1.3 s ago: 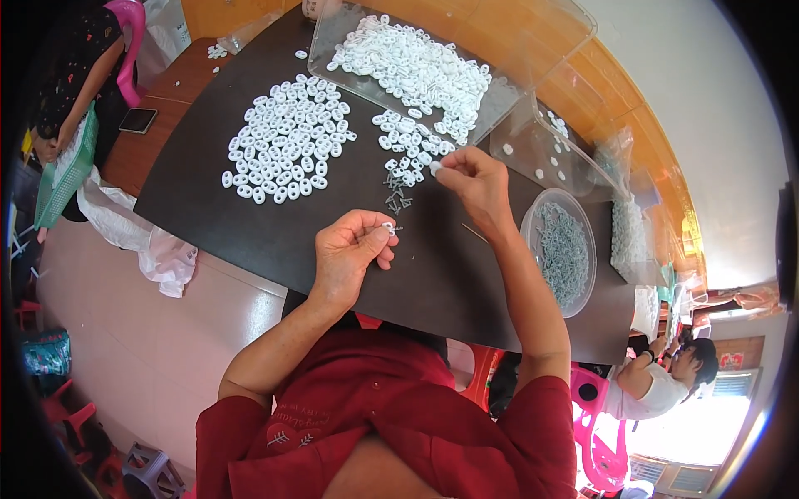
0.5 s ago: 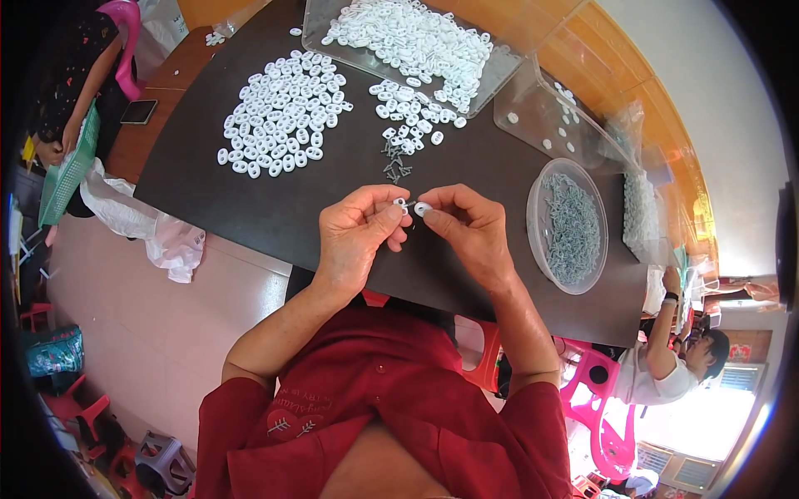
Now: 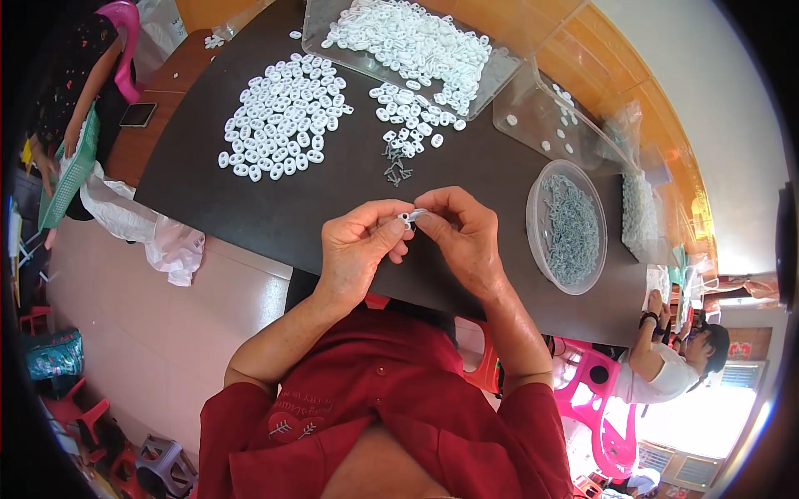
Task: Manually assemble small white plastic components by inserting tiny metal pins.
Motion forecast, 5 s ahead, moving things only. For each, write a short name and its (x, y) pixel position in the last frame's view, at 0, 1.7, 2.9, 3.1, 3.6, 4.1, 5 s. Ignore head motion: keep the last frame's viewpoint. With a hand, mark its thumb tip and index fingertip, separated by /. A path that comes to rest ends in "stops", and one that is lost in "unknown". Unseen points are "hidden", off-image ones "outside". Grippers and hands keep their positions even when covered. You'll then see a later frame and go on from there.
right hand: (421, 216)/(419, 207) (418, 212)/(412, 199) (417, 223)/(410, 207) (408, 235)/(409, 206) stops

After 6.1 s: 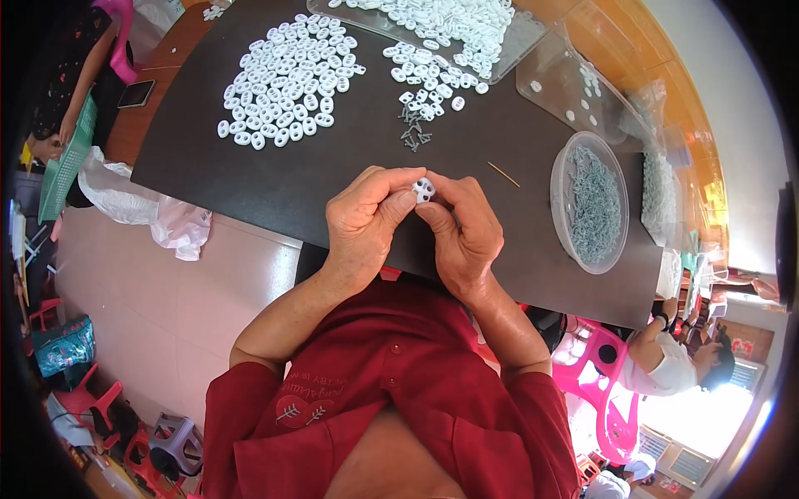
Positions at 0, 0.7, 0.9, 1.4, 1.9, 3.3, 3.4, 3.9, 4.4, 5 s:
small white plastic insert: (421, 196) (417, 200) (414, 199) (409, 196) (411, 199) (410, 197) (409, 196) (404, 190) hidden hidden
white oval plastic shell: (424, 187) (421, 189) (417, 187) (413, 185) (414, 187) (417, 179) (417, 180) (438, 169) (441, 158) (435, 156)
left hand: (409, 195)/(417, 175) (408, 196)/(417, 174) (403, 197)/(413, 175) (398, 193)/(409, 169) (400, 195)/(410, 171) (401, 193)/(406, 171) (401, 192)/(406, 170) (391, 181)/(404, 169) (416, 166)/(419, 160) (431, 167)/(430, 164)
right hand: (423, 201)/(429, 175) (433, 196)/(427, 179) (428, 194)/(423, 179) (418, 204)/(418, 178) (424, 200)/(422, 177) (428, 185)/(424, 174) (427, 184)/(423, 173) (451, 175)/(446, 164) (452, 162)/(445, 150) (446, 163)/(444, 150)

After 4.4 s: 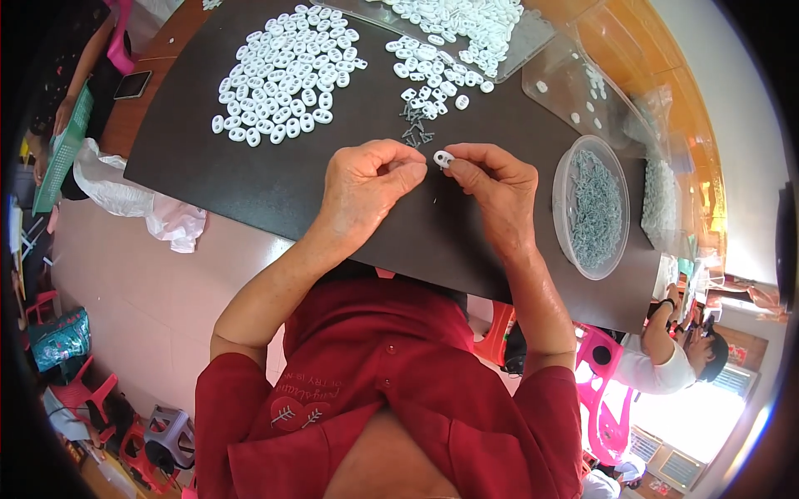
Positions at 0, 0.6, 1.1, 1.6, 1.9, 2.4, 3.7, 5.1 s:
small white plastic insert: hidden hidden hidden hidden hidden (407, 172) (407, 184) (408, 189)
tiny metal pin: hidden hidden (442, 182) (423, 170) (423, 169) (442, 166) (417, 184) hidden
left hand: (417, 167)/(421, 160) (433, 168)/(432, 165) (435, 187)/(433, 186) (417, 180)/(415, 179) (419, 178)/(417, 177) (417, 178)/(422, 170) (408, 185)/(409, 183) (410, 190)/(414, 184)
right hand: (455, 163)/(448, 150) (448, 164)/(448, 151) (465, 151)/(465, 136) (464, 141)/(459, 133) (432, 177)/(428, 158) (451, 171)/(451, 154) (423, 189)/(427, 173) (423, 190)/(421, 189)

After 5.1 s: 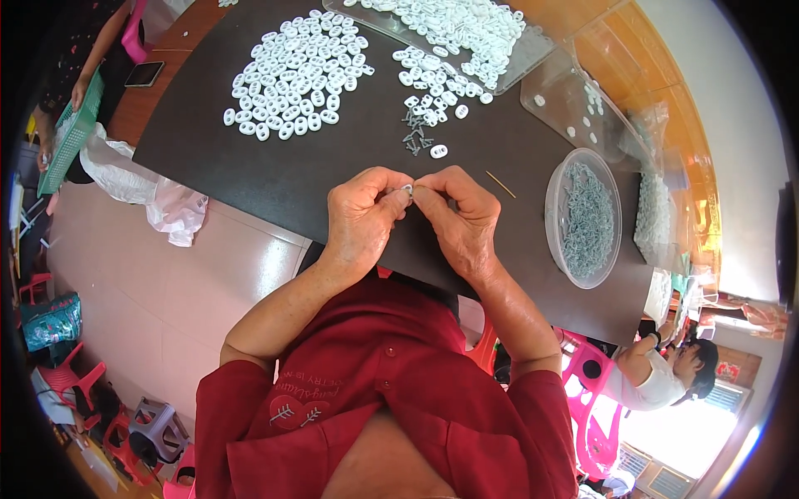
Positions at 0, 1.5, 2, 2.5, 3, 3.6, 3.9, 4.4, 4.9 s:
small white plastic insert: (407, 190) (423, 192) (420, 193) (417, 190) (415, 190) stops
white oval plastic shell: (438, 151) (437, 174) (430, 173) (425, 175) (419, 179) stops
left hand: (409, 191)/(413, 185) (419, 183)/(420, 175) (417, 185)/(416, 167) (414, 185)/(414, 165) stops
right hand: (421, 191)/(419, 190) (449, 174)/(439, 165) (442, 174)/(433, 164) (437, 174)/(429, 167) (429, 178)/(422, 167) (429, 178)/(421, 167) (415, 198)/(417, 174) (419, 194)/(424, 164) (416, 191)/(424, 164)

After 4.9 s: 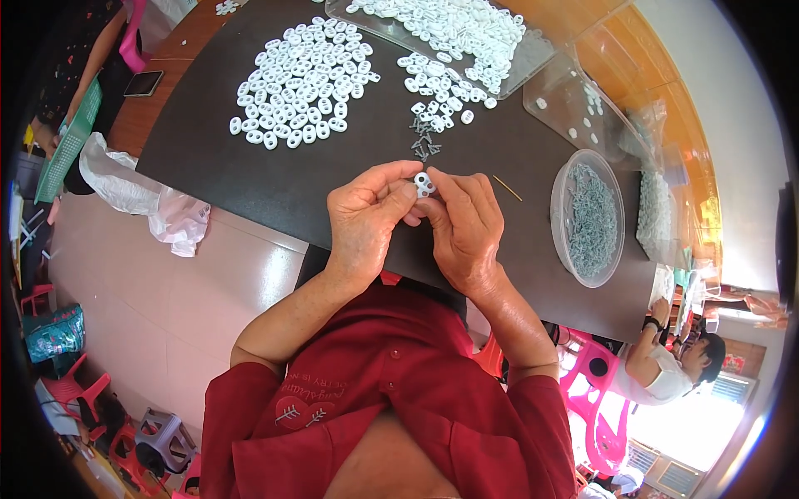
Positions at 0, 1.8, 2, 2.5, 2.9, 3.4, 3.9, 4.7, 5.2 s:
small white plastic insert: (422, 192) (419, 193) (420, 195) (418, 194) (413, 193) (413, 192) (411, 193) stops
white oval plastic shell: (424, 182) (420, 181) (422, 182) (418, 180) (414, 180) (415, 182) (412, 184) (406, 185) (405, 186)
left hand: (411, 186)/(419, 169) (407, 187)/(415, 167) (412, 189)/(419, 167) (412, 189)/(417, 166) (402, 186)/(409, 166) (402, 186)/(411, 167) (400, 188)/(410, 169) (394, 190)/(404, 171) (391, 186)/(401, 174)
right hand: (425, 198)/(434, 172) (426, 194)/(430, 171) (432, 191)/(430, 172) (432, 184)/(425, 173) (416, 202)/(417, 178) (417, 200)/(419, 176) (412, 199)/(418, 175) (408, 197)/(412, 174) (402, 196)/(411, 176)

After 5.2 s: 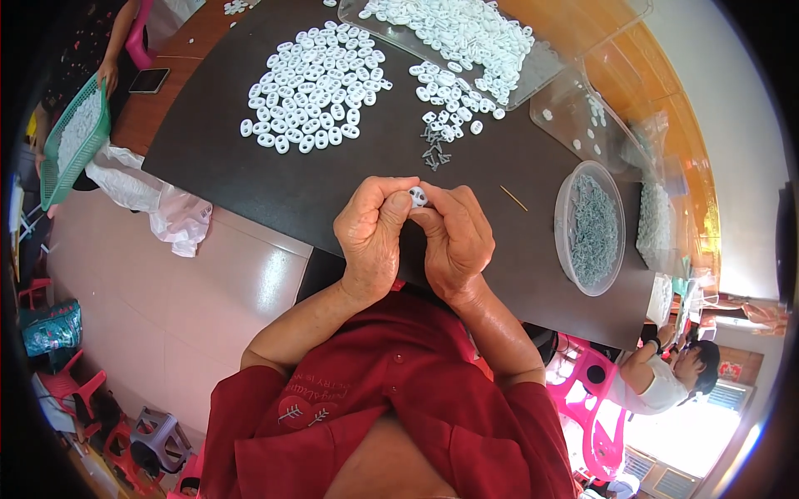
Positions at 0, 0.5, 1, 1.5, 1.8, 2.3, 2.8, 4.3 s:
white oval plastic shell: (418, 196) (418, 201) (421, 211) (439, 206) (587, 209) hidden hidden hidden
left hand: (405, 195)/(414, 184) (402, 204)/(414, 189) (408, 208)/(417, 201) (420, 210)/(430, 183) (412, 205)/(419, 183) (405, 152)/(412, 141) (427, 111)/(421, 107) (405, 171)/(402, 171)
right hand: (414, 205)/(424, 185) (415, 208)/(423, 191) (415, 215)/(428, 203) (452, 216)/(457, 202) (589, 212)/(595, 203) (620, 116)/(621, 107) (490, 128)/(489, 120) (467, 155)/(465, 143)

